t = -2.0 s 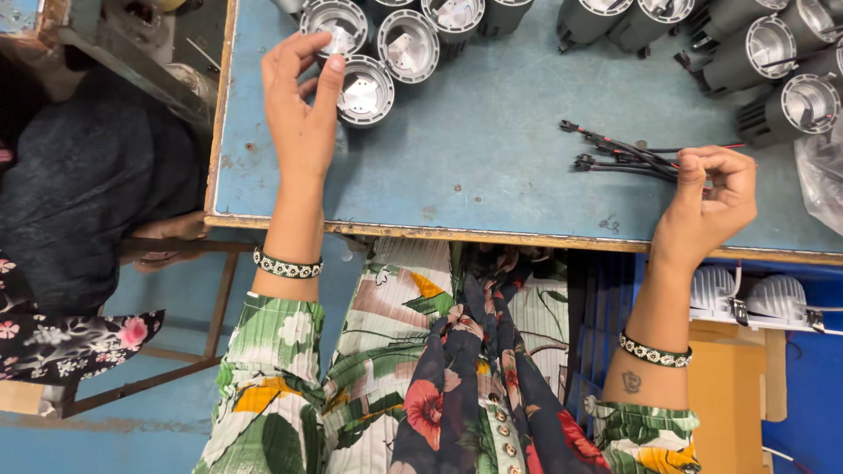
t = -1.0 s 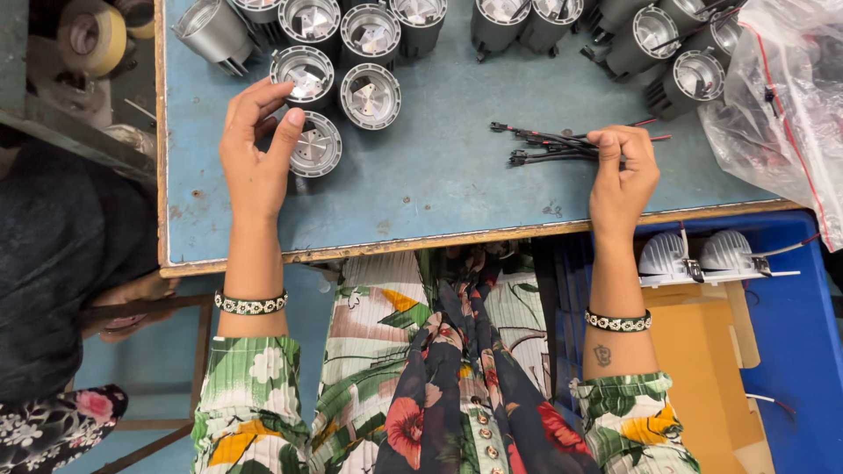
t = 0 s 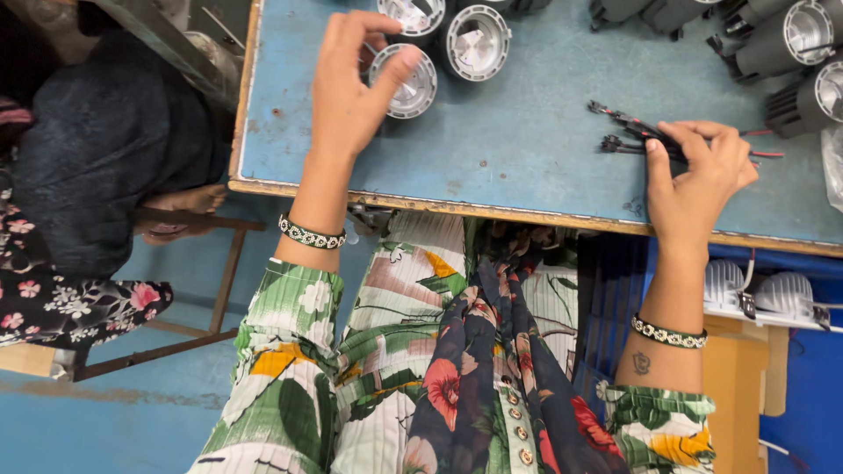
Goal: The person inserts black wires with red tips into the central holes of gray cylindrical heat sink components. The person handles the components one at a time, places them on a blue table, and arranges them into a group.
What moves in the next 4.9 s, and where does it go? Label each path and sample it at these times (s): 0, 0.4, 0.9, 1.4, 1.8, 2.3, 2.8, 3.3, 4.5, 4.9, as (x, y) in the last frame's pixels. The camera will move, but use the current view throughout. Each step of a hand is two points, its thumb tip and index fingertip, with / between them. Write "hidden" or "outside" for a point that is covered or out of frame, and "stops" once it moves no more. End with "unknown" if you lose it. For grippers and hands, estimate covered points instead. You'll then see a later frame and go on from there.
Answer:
gray cylindrical heat sink: (403, 83) (401, 82) (463, 114) (479, 130) (473, 114) (409, 74) (456, 108) (457, 109) (461, 114) (473, 120)
black wire with red tip: hidden hidden (728, 149) (701, 150) (567, 173) (478, 218) (488, 202) (491, 203) (515, 196) (513, 188)
left hand: (417, 55)/(392, 30) (418, 113)/(396, 32) (472, 107)/(467, 72) (494, 135)/(466, 73) (477, 113)/(464, 68) (358, 54)/(431, 68) (424, 85)/(462, 86) (431, 87)/(462, 90) (441, 95)/(463, 97) (460, 108)/(471, 99)
right hand: (651, 156)/(660, 137) (672, 146)/(685, 142) (717, 150)/(722, 155) (706, 167)/(703, 158) (560, 212)/(566, 199) (496, 252)/(493, 239) (501, 237)/(500, 223) (507, 238)/(506, 224) (530, 218)/(533, 208) (529, 212)/(530, 202)

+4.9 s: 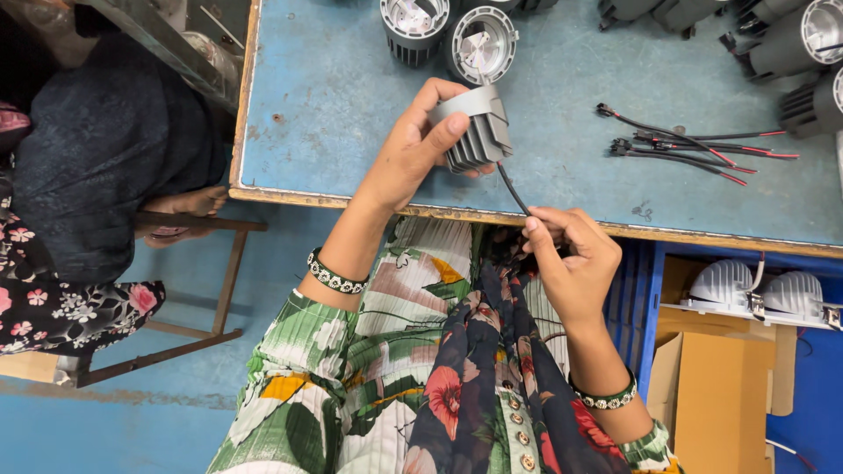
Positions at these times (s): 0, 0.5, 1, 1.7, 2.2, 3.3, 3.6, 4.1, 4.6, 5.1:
gray cylindrical heat sink: (473, 128) (475, 129) (477, 130) (471, 123) (477, 127) (465, 114) (474, 122) (470, 118) (471, 136) (487, 139)
black wire with red tip: (515, 195) (522, 180) (528, 176) (513, 169) (513, 164) (508, 140) (446, 87) (440, 103) (444, 129) (506, 97)
left hand: (459, 115)/(470, 104) (467, 124)/(473, 104) (467, 127)/(472, 111) (459, 116)/(467, 100) (469, 126)/(470, 103) (457, 118)/(460, 89) (466, 132)/(447, 68) (476, 135)/(461, 98) (484, 159)/(481, 109) (506, 186)/(473, 85)
right hand: (531, 220)/(533, 209) (543, 199)/(546, 185) (548, 187)/(554, 172) (521, 188)/(524, 177) (518, 181)/(524, 169) (532, 164)/(534, 151) (516, 151)/(524, 135) (537, 128)/(552, 107) (457, 156)/(446, 129) (512, 103)/(514, 106)

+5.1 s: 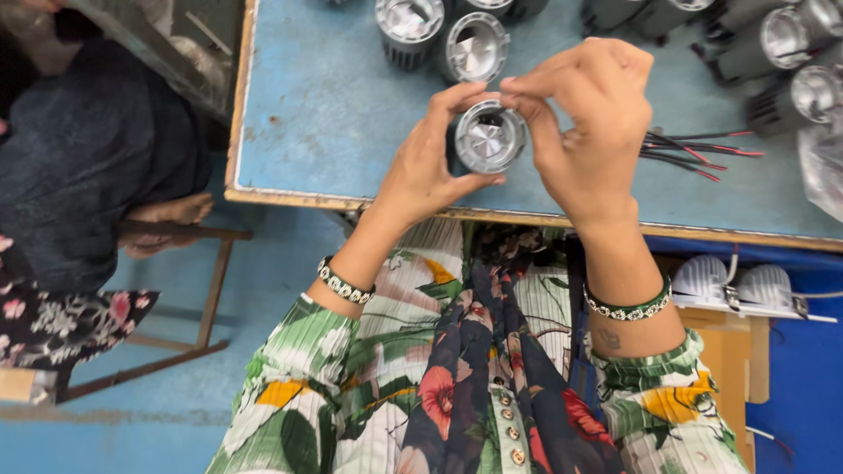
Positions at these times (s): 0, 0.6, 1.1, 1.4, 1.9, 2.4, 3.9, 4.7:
gray cylindrical heat sink: (486, 137) (663, 77) (729, 56) stops
gray cylindrical heat sink: (474, 50) (474, 50) (474, 50) (474, 50) (474, 50) (480, 76) (491, 123) (479, 112)
black wire with red tip: (507, 95) (730, 32) (766, 33) stops
black wire with red tip: (672, 144) (672, 144) (672, 144) (672, 144) (672, 144) (672, 144) (609, 112) (596, 134)
left hand: (505, 183)/(474, 84) (498, 150)/(484, 92) (479, 124)/(470, 91) (463, 112)/(450, 78) (488, 120)/(470, 26) (500, 118)/(482, 33) (507, 167)/(490, 85) (500, 141)/(467, 68)
right hand: (513, 100)/(517, 103) outside (796, 3)/outside (715, 86)/outside (715, 133)/(725, 132) (657, 136)/(668, 125) (614, 119)/(620, 111) (663, 161)/(679, 154)

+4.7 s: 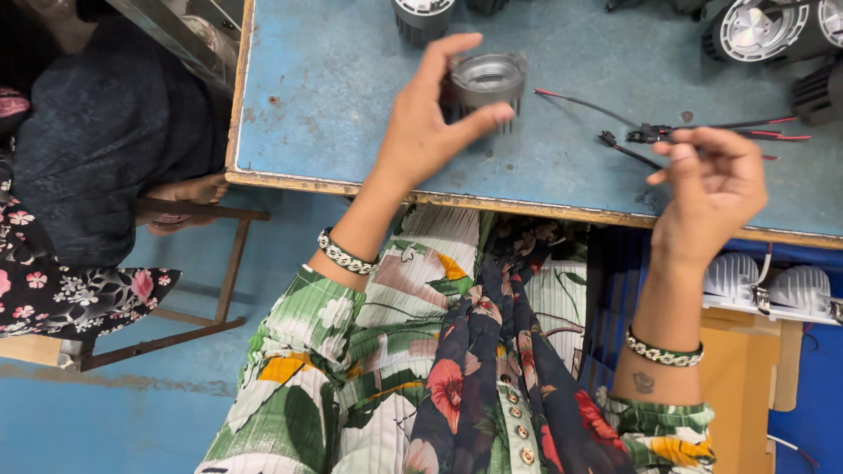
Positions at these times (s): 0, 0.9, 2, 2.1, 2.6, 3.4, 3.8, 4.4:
gray cylindrical heat sink: (486, 90) (468, 85) (466, 82) (467, 82) (471, 85) (520, 128) (527, 137) (539, 161)
black wire with red tip: (609, 113) (586, 144) (545, 139) (550, 136) (545, 142) (514, 105) (526, 132) (584, 124)
left hand: (506, 119)/(473, 41) (428, 70)/(483, 67) (427, 70)/(484, 64) (430, 73)/(483, 64) (447, 79)/(490, 73) (528, 159)/(511, 111) (541, 184)/(525, 125) (536, 194)/(528, 115)
right hand: (681, 144)/(698, 136) (657, 184)/(660, 190) (586, 183)/(595, 189) (596, 180)/(608, 181) (593, 178)/(607, 173) (550, 170)/(563, 160) (588, 172)/(619, 148) (608, 105)/(618, 106)

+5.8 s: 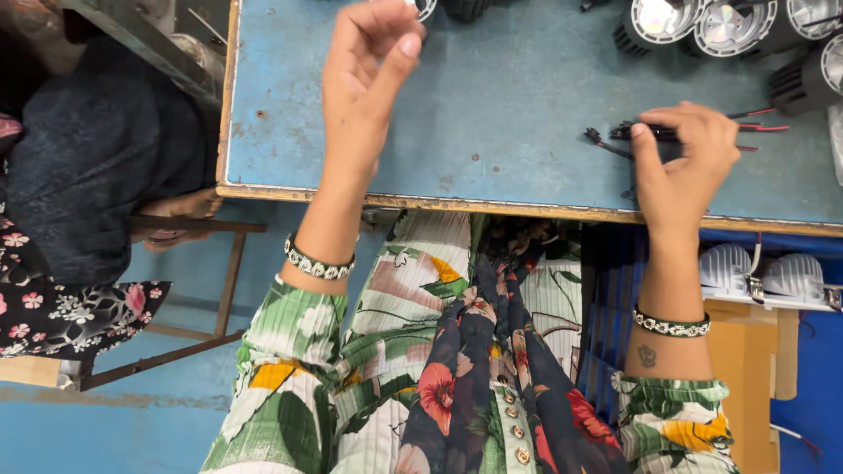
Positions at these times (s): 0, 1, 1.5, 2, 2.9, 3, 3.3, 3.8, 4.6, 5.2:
gray cylindrical heat sink: (416, 9) (458, 81) (467, 89) (448, 84) (441, 82) (422, 74) (382, 61) (372, 55) (401, 62) (436, 80)
black wire with red tip: hidden hidden hidden (678, 132) (662, 136) (665, 107) (586, 126) (495, 112) (490, 109) (480, 104)
left hand: (414, 49)/(403, 27) (460, 128)/(446, 103) (483, 135)/(449, 40) (469, 126)/(432, 52) (456, 120)/(420, 50) (427, 100)/(396, 43) (332, 62)/(378, 48) (315, 55)/(375, 41) (354, 63)/(401, 50) (406, 89)/(425, 70)
right hand: (638, 141)/(643, 129) (627, 140)/(628, 130) (628, 138)/(627, 124) (632, 135)/(634, 130) (716, 156)/(722, 147) (712, 147)/(731, 152) (632, 167)/(664, 177) (552, 159)/(592, 167) (527, 153)/(570, 154) (503, 136)/(526, 130)

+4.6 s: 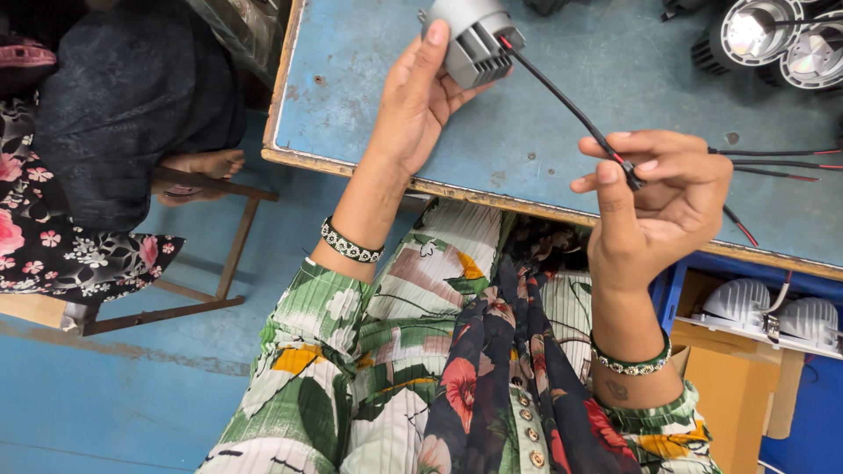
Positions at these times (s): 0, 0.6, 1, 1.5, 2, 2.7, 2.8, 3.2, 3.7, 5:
gray cylindrical heat sink: (474, 39) (505, 65) (510, 74) (518, 84) (562, 120) (682, 63) stops
black wire with red tip: (569, 104) (549, 97) (483, 50) (502, 80) (619, 81) (754, 34) (747, 46) stops
left hand: (432, 33)/(478, 26) (481, 69)/(500, 52) (499, 90)/(505, 70) (521, 125)/(525, 77) (541, 132)/(519, 29) (510, 77)/(508, 48) (513, 79)/(513, 50) (497, 70)/(504, 46) (485, 66)/(493, 46) (541, 1)/outside
right hand: (608, 157)/(654, 165) (572, 135)/(599, 132) (570, 126)/(600, 100) (513, 96)/(517, 81) (657, 65)/(658, 56) (757, 57)/(801, 34) (760, 83)/(811, 53) (750, 160)/(752, 154) (718, 171)/(721, 165) (710, 168)/(710, 174)

